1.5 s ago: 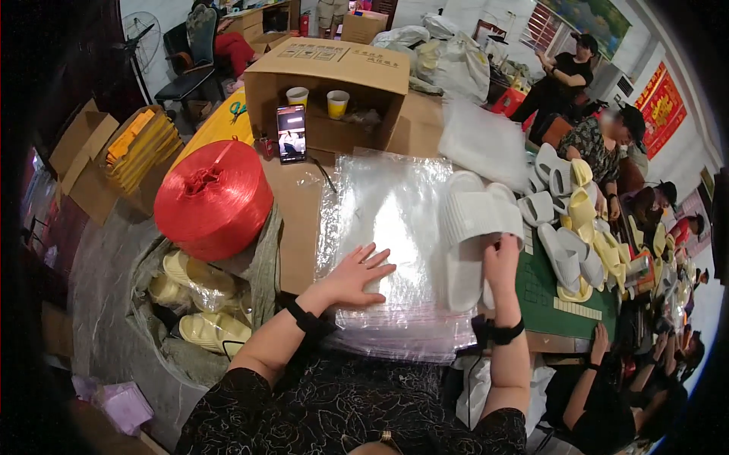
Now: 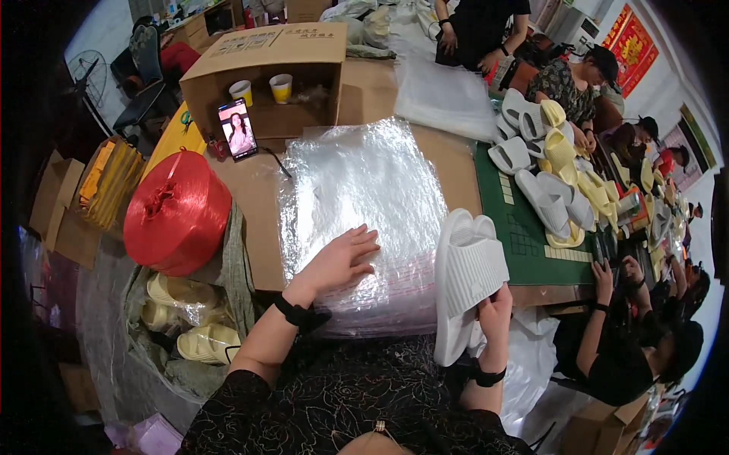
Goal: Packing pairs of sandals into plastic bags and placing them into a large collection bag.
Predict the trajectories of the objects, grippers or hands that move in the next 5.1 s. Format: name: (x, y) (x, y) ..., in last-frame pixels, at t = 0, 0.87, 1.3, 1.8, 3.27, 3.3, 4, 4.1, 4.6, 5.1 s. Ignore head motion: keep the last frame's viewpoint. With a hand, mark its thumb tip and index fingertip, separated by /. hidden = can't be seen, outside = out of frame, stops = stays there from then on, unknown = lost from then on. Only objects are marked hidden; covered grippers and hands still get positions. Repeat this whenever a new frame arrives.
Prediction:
pair of light grey sandals: (469, 279) (397, 254) (364, 178) (375, 180) (381, 200) (381, 200) (381, 200) (381, 200) (378, 201) (374, 199)
clear plastic bag: (364, 216) (372, 217) (363, 205) (369, 209) (371, 217) (371, 217) (377, 211) (379, 209) (376, 203) (379, 197)
left hand: (372, 267)/(377, 248) (389, 265)/(399, 254) (372, 268)/(383, 264) (352, 263)/(363, 246) (300, 243)/(315, 234) (297, 248)/(313, 239) (310, 243)/(314, 242) (316, 228)/(320, 227) (327, 228)/(327, 221) (356, 224)/(330, 204)
right hand: (477, 288)/(483, 272) (402, 262)/(411, 256) (369, 192)/(379, 192) (376, 181)/(390, 177) (432, 258)/(428, 235) (431, 261)/(427, 237) (443, 258)/(440, 263) (445, 251)/(444, 258) (439, 248)/(436, 236) (417, 249)/(428, 243)

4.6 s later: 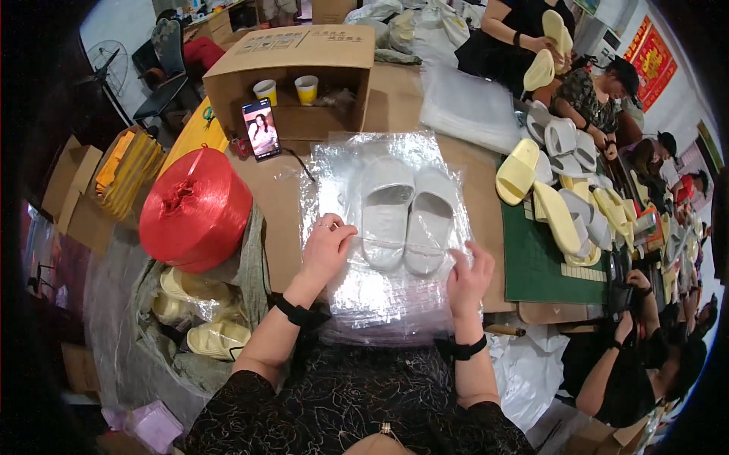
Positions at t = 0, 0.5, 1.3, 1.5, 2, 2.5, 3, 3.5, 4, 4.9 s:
pair of light grey sandals: (407, 216) (402, 212) (417, 209) (375, 230) (175, 320) (168, 321) (190, 347) (187, 346) stops
clear plastic bag: (401, 214) (404, 207) (429, 194) (391, 211) (178, 317) (169, 323) (190, 349) (188, 349) stops
yellow sandal: (556, 218) (556, 218) (556, 218) (556, 218) (556, 218) (556, 218) (556, 218) (556, 218) (551, 225) (565, 178)
yellow sandal: (517, 172) (517, 172) (517, 172) (517, 172) (517, 172) (517, 172) (517, 172) (517, 172) (517, 172) (499, 199)
left hand: (350, 234)/(350, 227) (379, 232)/(353, 210) (388, 268)/(391, 242) (370, 297)/(368, 263) (195, 344)/(199, 334) (182, 341)/(188, 334) (200, 375)/(200, 381) (184, 322)/(173, 314) (378, 274)/(378, 240) (377, 272)/(372, 243)
right hand: (460, 262)/(457, 251) (437, 261)/(449, 256) (427, 274)/(443, 253) (413, 296)/(422, 274) (390, 281)/(392, 267) (395, 284)/(396, 272) (391, 282)/(392, 271) (392, 285)/(397, 269) (507, 236)/(538, 226) (561, 235)/(553, 209)

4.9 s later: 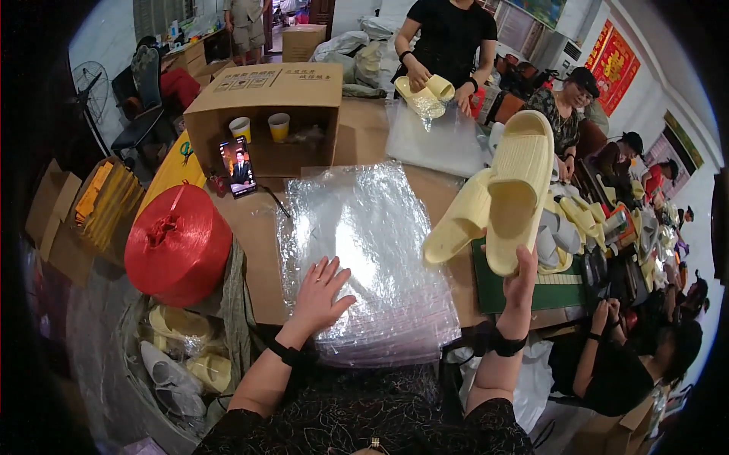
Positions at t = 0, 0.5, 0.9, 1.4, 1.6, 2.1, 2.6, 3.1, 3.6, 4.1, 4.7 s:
yellow sandal: (519, 191) (431, 206) (402, 219) (322, 236) (325, 244) (335, 232) (342, 234) (420, 258) (459, 291) (404, 335) (370, 292)
yellow sandal: (461, 218) (383, 237) (383, 237) (383, 237) (383, 237) (383, 237) (389, 231) (452, 250) (489, 278) (447, 297) (415, 277)
left hand: (354, 298)/(346, 272) (354, 297)/(346, 270) (353, 298)/(345, 270) (351, 297)/(345, 271) (354, 294)/(353, 268) (353, 297)/(348, 270) (352, 299)/(345, 271) (351, 300)/(347, 262) (362, 297)/(360, 278) (359, 268)/(361, 265) (385, 293)/(394, 283)
right hand: (524, 243)/(514, 221) (462, 240)/(428, 230) (421, 240)/(395, 235) (340, 280)/(345, 238) (334, 280)/(353, 248) (321, 271)/(337, 238) (353, 229)/(375, 227) (440, 257)/(443, 266) (481, 292)/(481, 291) (435, 331)/(438, 319) (390, 292)/(404, 294)

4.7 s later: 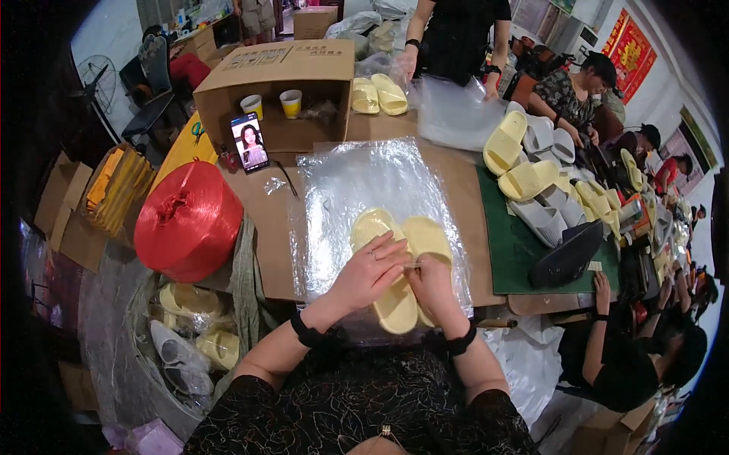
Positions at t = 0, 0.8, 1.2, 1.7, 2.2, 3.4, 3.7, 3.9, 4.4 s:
yellow sandal: (383, 267) (367, 219) (367, 219) (367, 219) (369, 236) (370, 220) (270, 263) (146, 315) (217, 344)
yellow sandal: (428, 253) (409, 228) (409, 228) (409, 228) (411, 240) (435, 196) (334, 232) (177, 271) (193, 308)
clear plastic bag: (376, 227) (380, 236) (380, 236) (384, 225) (386, 232) (392, 206) (302, 243) (163, 292) (203, 330)
left hand: (398, 268)/(407, 258) (321, 274)/(338, 252) (327, 307)/(340, 299) (328, 267)/(325, 269) (350, 255)/(337, 244) (374, 283)/(373, 253) (287, 326)/(286, 293) (184, 345)/(187, 326) (227, 368)/(224, 374)
right hand: (403, 268)/(417, 271) (410, 303)/(405, 282) (457, 296)/(448, 287) (452, 254)/(450, 257) (440, 246)/(446, 250) (428, 248)/(444, 242) (370, 305)/(380, 279) (373, 276)/(378, 266) (389, 261)/(392, 263)

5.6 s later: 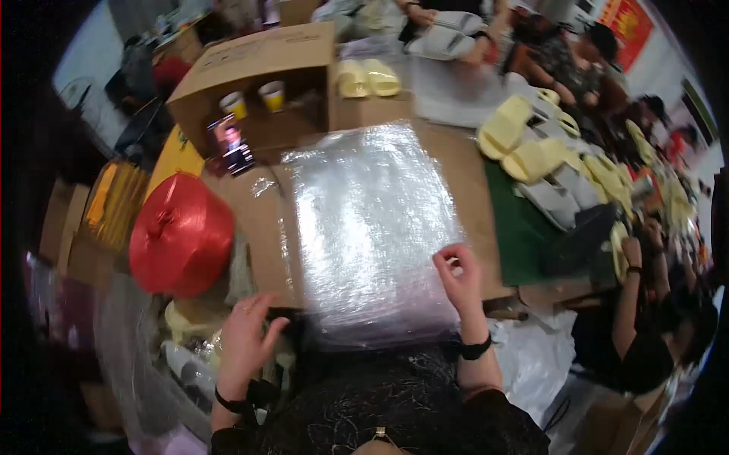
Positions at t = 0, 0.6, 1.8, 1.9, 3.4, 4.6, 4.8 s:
black sandal: (581, 241) (584, 233) (417, 190) (409, 192) (330, 220) (375, 223) (376, 221)
black sandal: hidden hidden (367, 229) (367, 229) (376, 205) (422, 224) (423, 223)
left hand: (283, 323)/(274, 301) (369, 288)/(364, 258) (368, 291)/(366, 254) (367, 290)/(365, 254) (377, 291)/(370, 258) (366, 287)/(357, 258) (362, 293)/(357, 258)
right hand: (437, 257)/(443, 255) (544, 240)/(583, 250) (446, 227)/(412, 214) (439, 229)/(404, 217) (342, 211)/(369, 209) (390, 225)/(416, 221) (390, 221)/(413, 221)

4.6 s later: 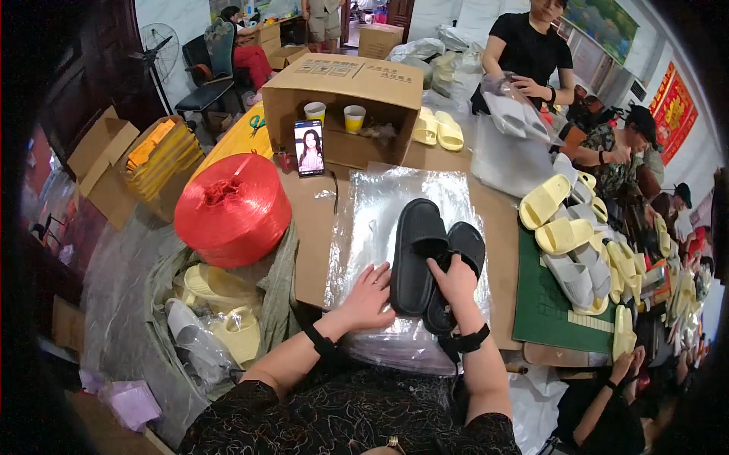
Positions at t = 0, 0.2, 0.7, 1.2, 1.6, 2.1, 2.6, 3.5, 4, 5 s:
black sandal: (417, 256) (418, 255) (471, 261) (457, 338) (430, 334) (407, 243) (387, 230) (401, 246) (401, 246) (408, 203)
black sandal: (458, 267) (459, 267) (487, 279) (492, 306) (475, 304) (458, 254) (440, 238) (440, 263) (440, 263) (465, 214)
clear plastic bag: (404, 264) (404, 264) (404, 264) (411, 254) (415, 244) (419, 258) (410, 256) (415, 266) (418, 261) (438, 207)
left hand: (393, 310)/(393, 282) (387, 314)/(392, 282) (397, 314)/(403, 277) (405, 273)/(412, 259) (417, 277)/(426, 257) (426, 309)/(447, 288) (397, 302)/(428, 289) (334, 294)/(357, 281) (352, 298)/(357, 298) (340, 175)/(352, 174)
right hand: (430, 261)/(452, 265) (431, 258)/(450, 264) (484, 267)/(489, 269) (479, 348)/(488, 331) (445, 332)/(463, 339) (425, 266)/(436, 272) (409, 246)/(421, 255) (479, 326)/(475, 309) (476, 312)/(475, 311) (527, 237)/(539, 230)

